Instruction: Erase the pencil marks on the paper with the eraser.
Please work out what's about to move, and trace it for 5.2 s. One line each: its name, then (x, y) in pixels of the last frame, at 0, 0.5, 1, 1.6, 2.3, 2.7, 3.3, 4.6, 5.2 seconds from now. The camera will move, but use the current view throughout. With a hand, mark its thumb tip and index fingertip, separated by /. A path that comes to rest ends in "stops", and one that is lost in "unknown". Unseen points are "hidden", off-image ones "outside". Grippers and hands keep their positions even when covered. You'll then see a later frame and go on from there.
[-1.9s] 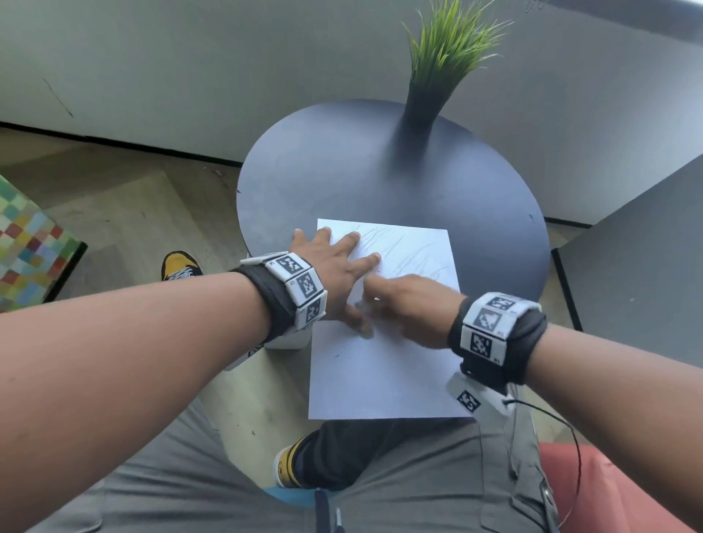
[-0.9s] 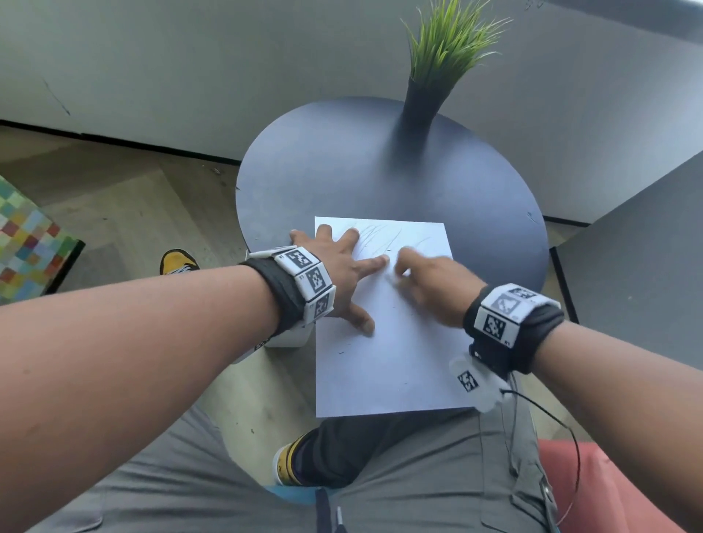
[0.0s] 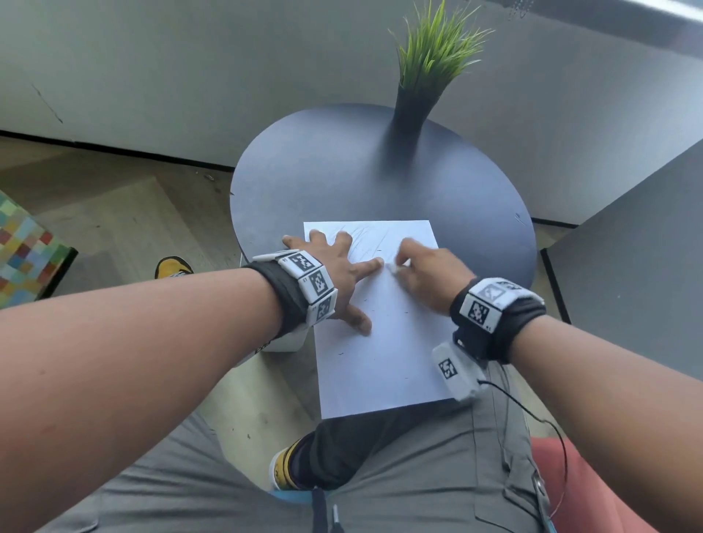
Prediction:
white sheet of paper with pencil marks: (381, 313) (380, 311) (381, 309) (380, 310) (376, 308) (366, 310) (363, 310) (358, 319) (359, 320)
small white eraser: (392, 267) (373, 315) (410, 278) (406, 275) (392, 323) (395, 320) (376, 323) (383, 279) (381, 288)
left hand: (379, 326)/(380, 256) (376, 332)/(378, 257) (385, 330)/(392, 260) (384, 334)/(390, 261) (393, 328)/(378, 267) (385, 337)/(392, 256) (377, 342)/(382, 255) (371, 348)/(376, 260) (372, 348)/(373, 257)
right hand: (390, 266)/(397, 266) (377, 318)/(383, 315) (409, 275)/(420, 279) (407, 276)/(415, 278) (391, 323)/(399, 319) (399, 322)/(404, 319) (386, 327)/(388, 320) (387, 282)/(398, 278) (384, 287)/(390, 278)

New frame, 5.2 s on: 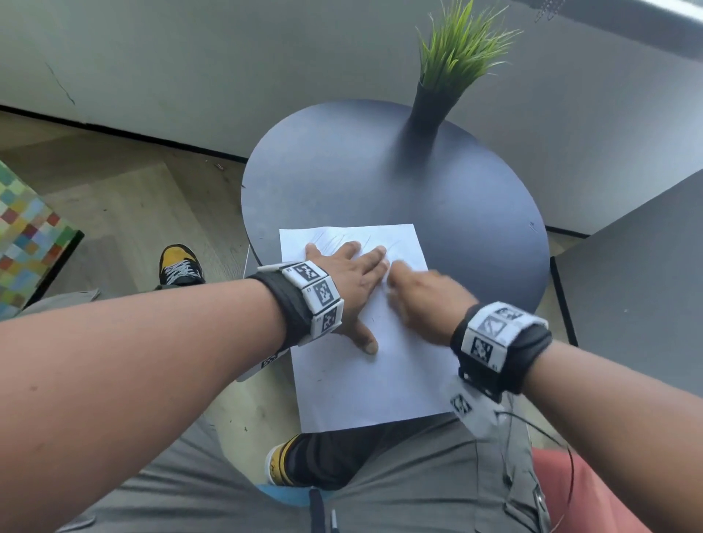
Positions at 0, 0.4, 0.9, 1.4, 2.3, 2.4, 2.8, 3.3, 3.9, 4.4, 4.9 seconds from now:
white sheet of paper with pencil marks: (366, 322) (366, 322) (366, 321) (384, 328) (381, 323) (381, 324) stops
small white eraser: (390, 291) (417, 264) (395, 295) (398, 275) (388, 241) (373, 276) (388, 250) (368, 283) (370, 253) (358, 287) (378, 254)
left hand: (378, 352)/(383, 259) (378, 352)/(386, 257) (379, 350)/(389, 260) (366, 305)/(380, 243) (352, 303)/(382, 230) (351, 304)/(382, 229) (354, 297)/(385, 227) (354, 301)/(387, 228) (353, 305)/(382, 222) (349, 307)/(377, 219) (349, 307)/(377, 217)
right hand: (394, 291)/(400, 282) (419, 264)/(432, 265) (393, 295)/(403, 292) (393, 272)/(412, 270) (386, 240)/(398, 241) (374, 272)/(386, 269) (390, 248)/(398, 248) (371, 277)/(377, 276) (368, 253)/(376, 248) (363, 285)/(367, 280) (375, 254)/(392, 254)

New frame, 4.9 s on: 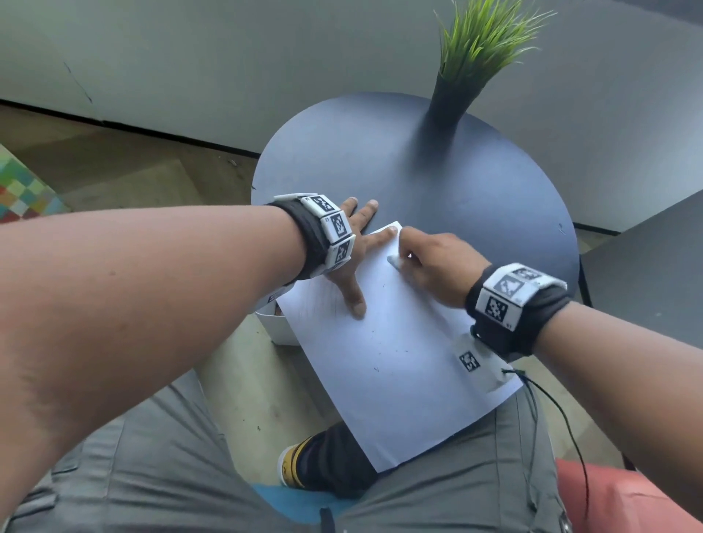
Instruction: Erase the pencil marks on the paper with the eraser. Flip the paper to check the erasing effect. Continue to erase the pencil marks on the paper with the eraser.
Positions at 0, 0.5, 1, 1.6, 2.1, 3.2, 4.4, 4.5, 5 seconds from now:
white sheet of paper with pencil marks: (392, 337) (398, 326) (396, 328) (399, 327) (375, 303) (416, 169) (384, 258) (397, 275) (398, 280)
small white eraser: (394, 260) (399, 259) (385, 286) (437, 267) (480, 264) (487, 284) (484, 252) (478, 241) (406, 265)
left hand: (362, 317)/(393, 220) (372, 294)/(395, 240) (363, 335)/(387, 242) (366, 333)/(386, 243) (292, 246)/(272, 252) (357, 200)/(353, 188) (348, 296)/(356, 237) (354, 313)/(368, 250) (379, 326)/(394, 235)
right hand: (391, 261)/(409, 261) (395, 256)/(406, 255) (391, 286)/(389, 279) (434, 263)/(446, 266) (440, 308)/(436, 290) (473, 219)/(467, 228) (483, 253)/(497, 256) (473, 241)/(485, 245) (406, 266)/(419, 263)

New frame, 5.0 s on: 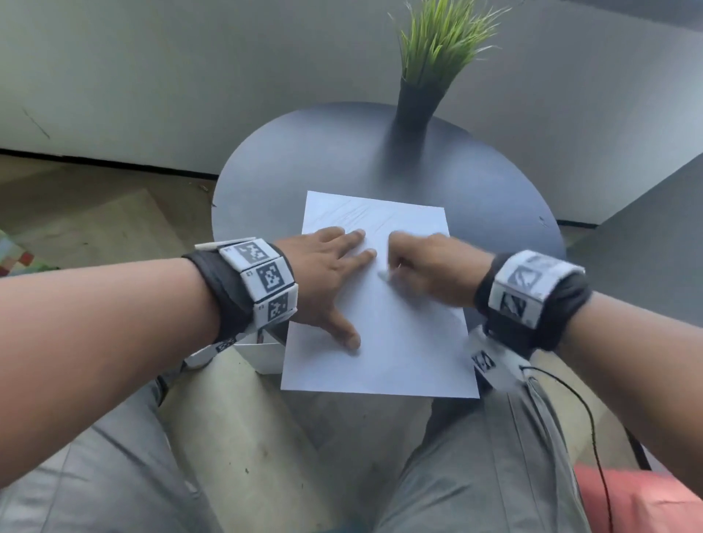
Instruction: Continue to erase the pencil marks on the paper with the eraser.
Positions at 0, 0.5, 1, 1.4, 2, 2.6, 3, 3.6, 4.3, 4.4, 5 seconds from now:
white sheet of paper with pencil marks: (379, 291) (378, 292) (378, 293) (377, 293) (385, 281) (382, 283) (385, 282) (372, 274) (364, 271) (364, 271) (355, 287)
small white eraser: (386, 275) (400, 271) (379, 336) (402, 289) (388, 295) (371, 304) (351, 359) (424, 294) (377, 329) (402, 298) (422, 284)
left hand: (362, 345)/(371, 244) (362, 350)/(389, 249) (363, 354)/(398, 256) (365, 353)/(397, 257) (340, 348)/(355, 252) (342, 356)/(362, 255) (346, 356)/(362, 254) (350, 364)/(360, 269) (353, 371)/(389, 271) (353, 371)/(390, 272) (346, 372)/(376, 298)
right hand: (385, 276)/(400, 271) (403, 269)/(407, 264) (392, 328)/(380, 320) (402, 291)/(402, 282) (391, 293)/(395, 287) (376, 307)/(376, 299) (360, 351)/(363, 342) (420, 289)/(433, 291) (377, 323)/(392, 322) (399, 296)/(410, 294) (417, 281)/(431, 281)

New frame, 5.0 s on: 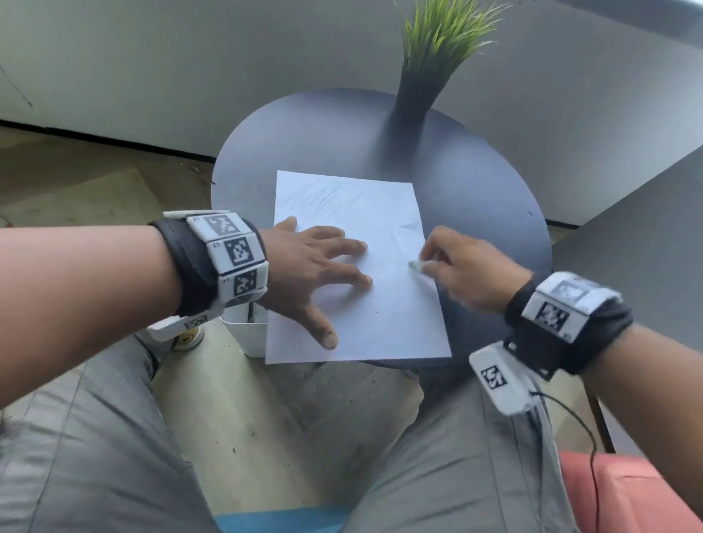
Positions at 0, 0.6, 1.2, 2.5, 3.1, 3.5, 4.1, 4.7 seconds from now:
white sheet of paper with pencil marks: (353, 266) (344, 270) (341, 274) (341, 274) (342, 274) (364, 273) (369, 287) (371, 286)
small white eraser: (416, 266) (397, 253) (395, 259) (385, 293) (377, 287) (422, 252) (317, 300) (322, 273)
left hand: (342, 345)/(371, 279) (382, 319)/(392, 228) (377, 325)/(386, 228) (375, 323)/(387, 226) (375, 323)/(393, 230) (319, 298)/(307, 216) (326, 314)/(309, 226) (329, 316)/(310, 227)
right hand: (412, 263)/(425, 264) (393, 249)/(404, 247) (389, 255)/(399, 256) (384, 286)/(393, 284) (376, 285)/(381, 278) (417, 251)/(431, 251) (320, 298)/(332, 294) (319, 268)/(335, 264)

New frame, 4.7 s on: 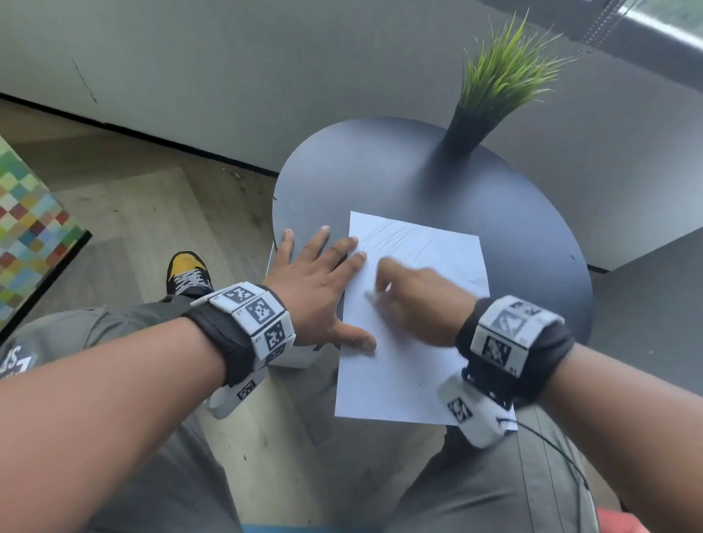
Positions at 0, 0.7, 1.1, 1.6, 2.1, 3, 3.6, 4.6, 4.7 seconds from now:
white sheet of paper with pencil marks: (421, 315) (424, 350) (418, 353) (418, 352) (419, 352) (416, 354) (413, 356) (411, 364) (412, 364)
small white eraser: (373, 297) (396, 294) (370, 307) (389, 270) (381, 284) (376, 280) (404, 266) (420, 249) (403, 273)
left hand: (380, 341)/(362, 249) (383, 325)/(382, 256) (380, 336)/(379, 244) (378, 335)/(377, 245) (376, 334)/(377, 244) (376, 336)/(377, 245) (372, 340)/(388, 255) (364, 343)/(390, 276) (364, 343)/(390, 276)
right hand: (372, 292)/(387, 289) (394, 294)/(406, 287) (375, 306)/(382, 300) (388, 270)/(400, 265) (383, 281)/(397, 275) (391, 276)/(392, 268) (407, 266)/(426, 269) (423, 247)/(439, 249) (414, 270)/(426, 267)

